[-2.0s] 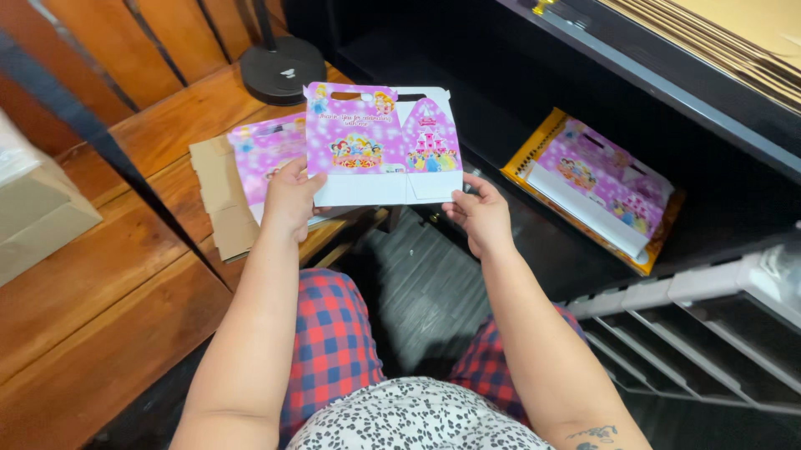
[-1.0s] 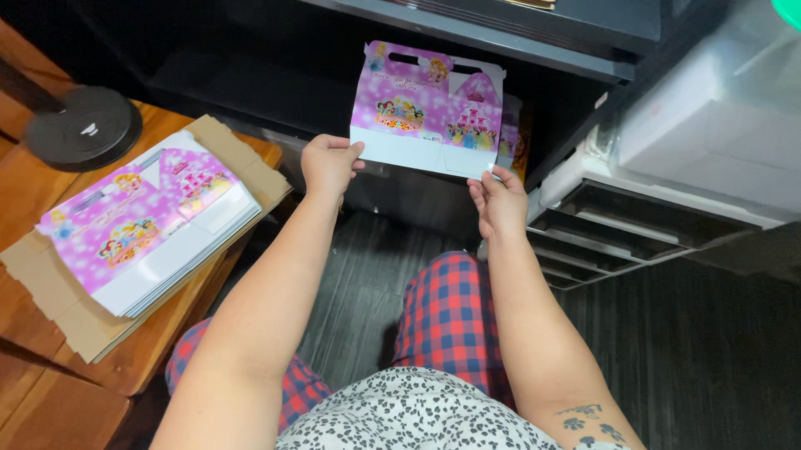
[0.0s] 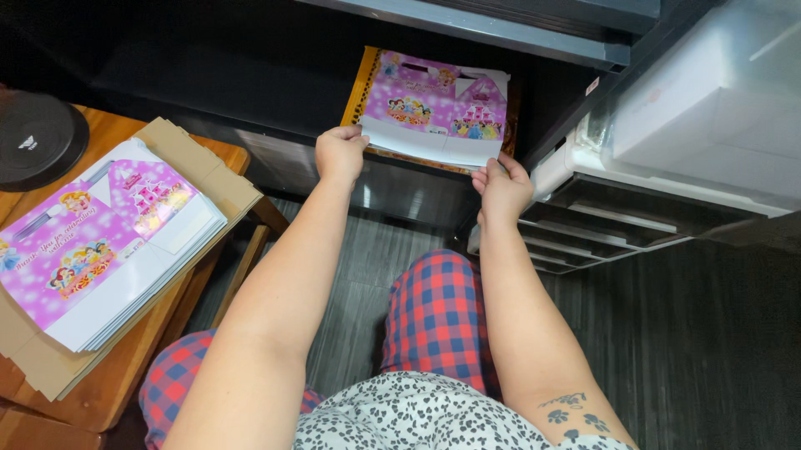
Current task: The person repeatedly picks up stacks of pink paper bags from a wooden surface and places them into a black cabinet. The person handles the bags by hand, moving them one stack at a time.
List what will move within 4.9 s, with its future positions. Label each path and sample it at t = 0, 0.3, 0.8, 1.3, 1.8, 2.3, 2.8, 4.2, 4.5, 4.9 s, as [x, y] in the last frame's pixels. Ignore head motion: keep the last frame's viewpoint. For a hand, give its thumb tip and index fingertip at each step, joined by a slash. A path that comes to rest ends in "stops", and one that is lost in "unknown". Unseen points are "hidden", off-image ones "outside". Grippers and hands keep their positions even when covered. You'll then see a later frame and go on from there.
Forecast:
pink princess paper bag: [103, 241] [103, 241] [103, 241] [103, 241] [103, 241] [103, 241] [113, 221] [109, 221] stops
left hand: [367, 139]/[360, 130] [367, 140]/[358, 132] [365, 142]/[358, 135] [350, 146]/[340, 141] [189, 212]/[184, 200] outside [52, 309]/[19, 309] [50, 311]/[14, 306] [37, 316]/[4, 307] [14, 314]/[9, 307]
right hand: [494, 160]/[498, 155] [493, 164]/[496, 158] [489, 168]/[493, 159] [489, 165]/[496, 157] [381, 161]/[380, 153] [240, 196]/[239, 184] [161, 232]/[171, 196] stops

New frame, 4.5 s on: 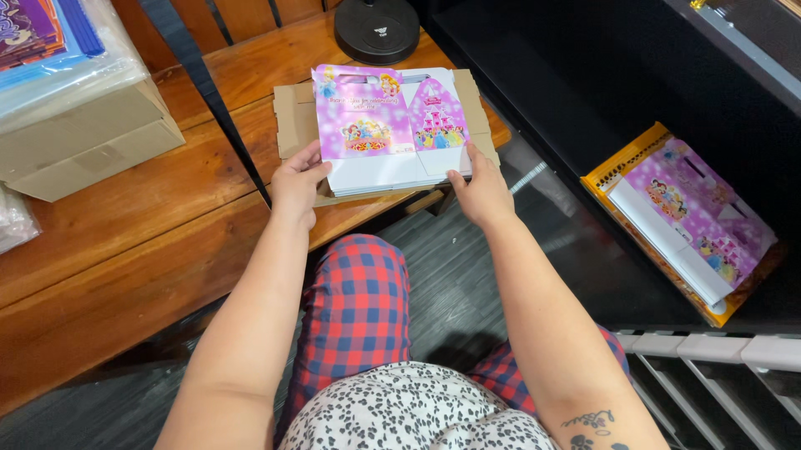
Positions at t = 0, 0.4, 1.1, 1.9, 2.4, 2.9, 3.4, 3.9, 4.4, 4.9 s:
pink princess paper bag: [392, 127] [391, 129] [390, 127] [392, 122] [393, 123] [396, 117] [434, 109] [540, 124] [633, 162] [689, 194]
left hand: [332, 163]/[318, 141] [326, 152]/[322, 144] [340, 156]/[334, 146] [336, 162]/[330, 148] [336, 162]/[330, 148] [339, 158]/[334, 143] [372, 146]/[369, 130] [476, 146]/[469, 132] [569, 175]/[569, 155] [623, 185]/[620, 168]
right hand: [452, 171]/[471, 147] [451, 171]/[470, 146] [450, 170]/[469, 146] [452, 172]/[473, 147] [452, 174]/[473, 149] [466, 163]/[476, 156] [513, 164]/[514, 155] [610, 200]/[612, 187] [690, 252]/[693, 242] [728, 286]/[733, 281]

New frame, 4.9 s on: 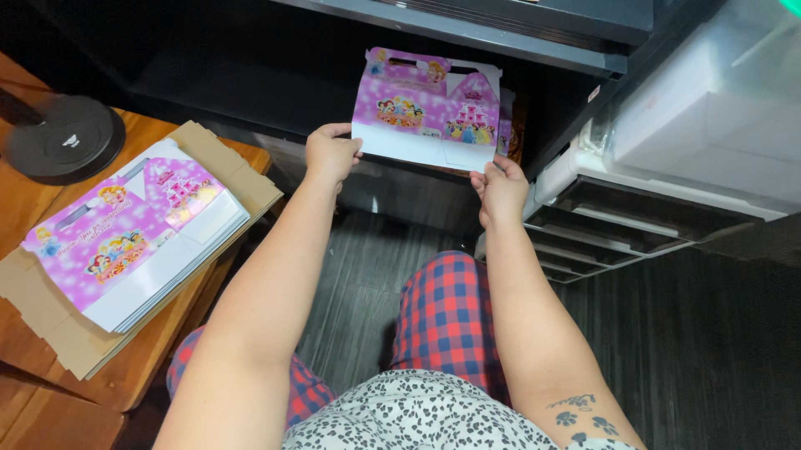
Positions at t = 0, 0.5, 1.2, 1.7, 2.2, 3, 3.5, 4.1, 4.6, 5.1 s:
pink princess paper bag: [427, 110] [447, 117] [446, 119] [447, 120] [438, 119] stops
left hand: [359, 144]/[351, 130] [380, 144]/[373, 131] [386, 145]/[377, 134] [384, 145]/[376, 139] [328, 150]/[321, 139] [4, 307]/outside [61, 303]/[33, 301] [58, 308]/[32, 301] [54, 304]/[26, 295] [61, 301]/[47, 297]
right hand: [492, 163]/[495, 156] [504, 168]/[507, 161] [504, 168]/[507, 164] [502, 171]/[507, 165] [475, 162]/[475, 154] [229, 200]/[224, 187] [177, 222]/[183, 186] stops

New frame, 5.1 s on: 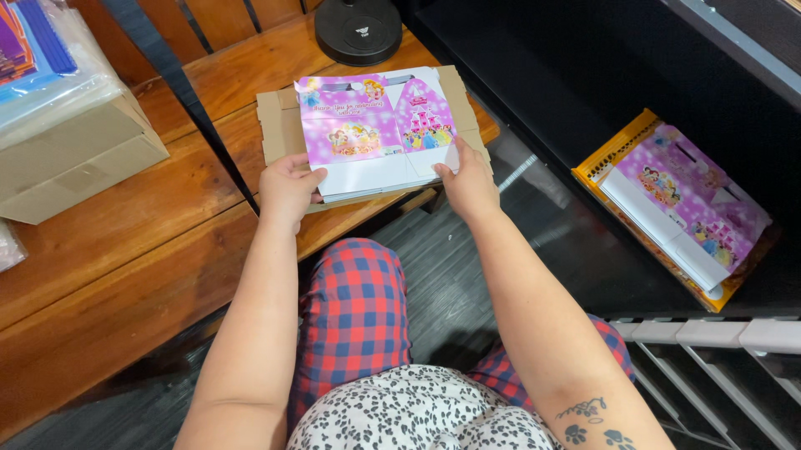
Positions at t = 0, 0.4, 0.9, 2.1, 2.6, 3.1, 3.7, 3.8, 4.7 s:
pink princess paper bag: [378, 132] [378, 133] [378, 131] [375, 131] [376, 129] [384, 123] [461, 126] [485, 130] [674, 187]
left hand: [326, 170]/[314, 159] [325, 172]/[312, 161] [324, 171]/[311, 160] [322, 171]/[310, 158] [323, 171]/[311, 157] [328, 166]/[317, 150] [400, 160]/[391, 144] [423, 159]/[414, 143] [617, 184]/[601, 175]
right hand: [439, 165]/[459, 141] [439, 165]/[460, 141] [439, 165]/[460, 141] [439, 165]/[458, 141] [439, 164]/[459, 140] [448, 159]/[468, 142] [537, 182]/[546, 163] [559, 190]/[564, 178] [709, 277]/[717, 271]

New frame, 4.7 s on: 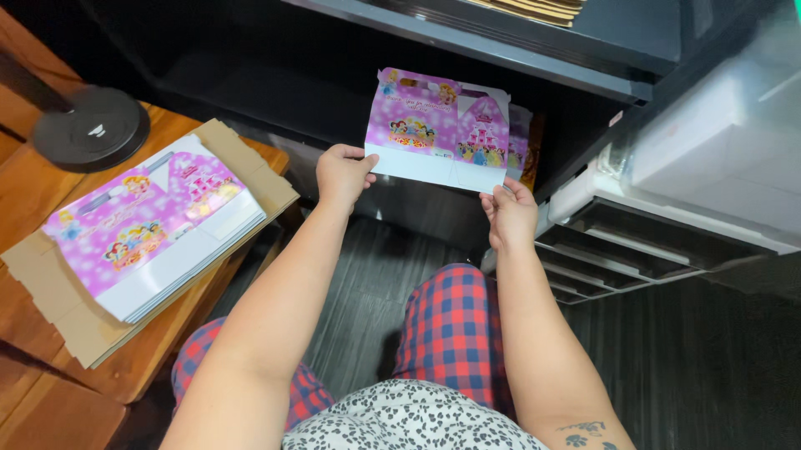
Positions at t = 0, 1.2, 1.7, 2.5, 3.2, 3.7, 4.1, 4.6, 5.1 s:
pink princess paper bag: [439, 131] [466, 130] [467, 131] [459, 134] stops
pink princess paper bag: [155, 226] [155, 226] [155, 226] [155, 226] [155, 226] [177, 206] stops
left hand: [374, 159]/[363, 157] [402, 151]/[396, 143] [402, 156]/[396, 147] [389, 158]/[379, 151] [50, 280]/[40, 276] [82, 295]/[64, 290] [88, 299]/[71, 287] [76, 289]/[61, 281] [80, 285]/[67, 278]
right hand: [498, 188]/[503, 179] [517, 176]/[524, 174] [517, 184]/[520, 181] [515, 178]/[516, 172] [314, 172]/[311, 164] [220, 215]/[228, 188] [224, 219]/[232, 192] [222, 220]/[231, 193] [202, 218]/[219, 185]

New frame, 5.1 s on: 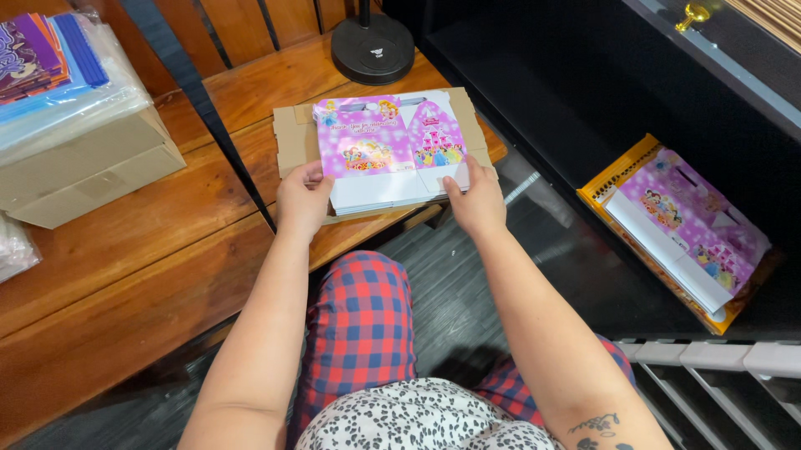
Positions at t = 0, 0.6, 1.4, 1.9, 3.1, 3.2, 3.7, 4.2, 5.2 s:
pink princess paper bag: [392, 149] [373, 150] [372, 151] [372, 149] [376, 137] [377, 136] [395, 138] [450, 137] [690, 203]
left hand: [332, 179]/[323, 167] [313, 181]/[303, 172] [313, 184]/[300, 180] [311, 185]/[301, 176] [307, 186]/[298, 172] [310, 186]/[299, 171] [330, 182]/[320, 168] [383, 172]/[373, 157] [613, 195]/[607, 182]
right hand: [446, 179]/[467, 158] [431, 186]/[443, 164] [432, 189]/[444, 167] [432, 190]/[444, 167] [454, 178]/[460, 170] [457, 175]/[458, 171] [472, 186]/[473, 179] [525, 199]/[525, 193] [720, 297]/[722, 293]

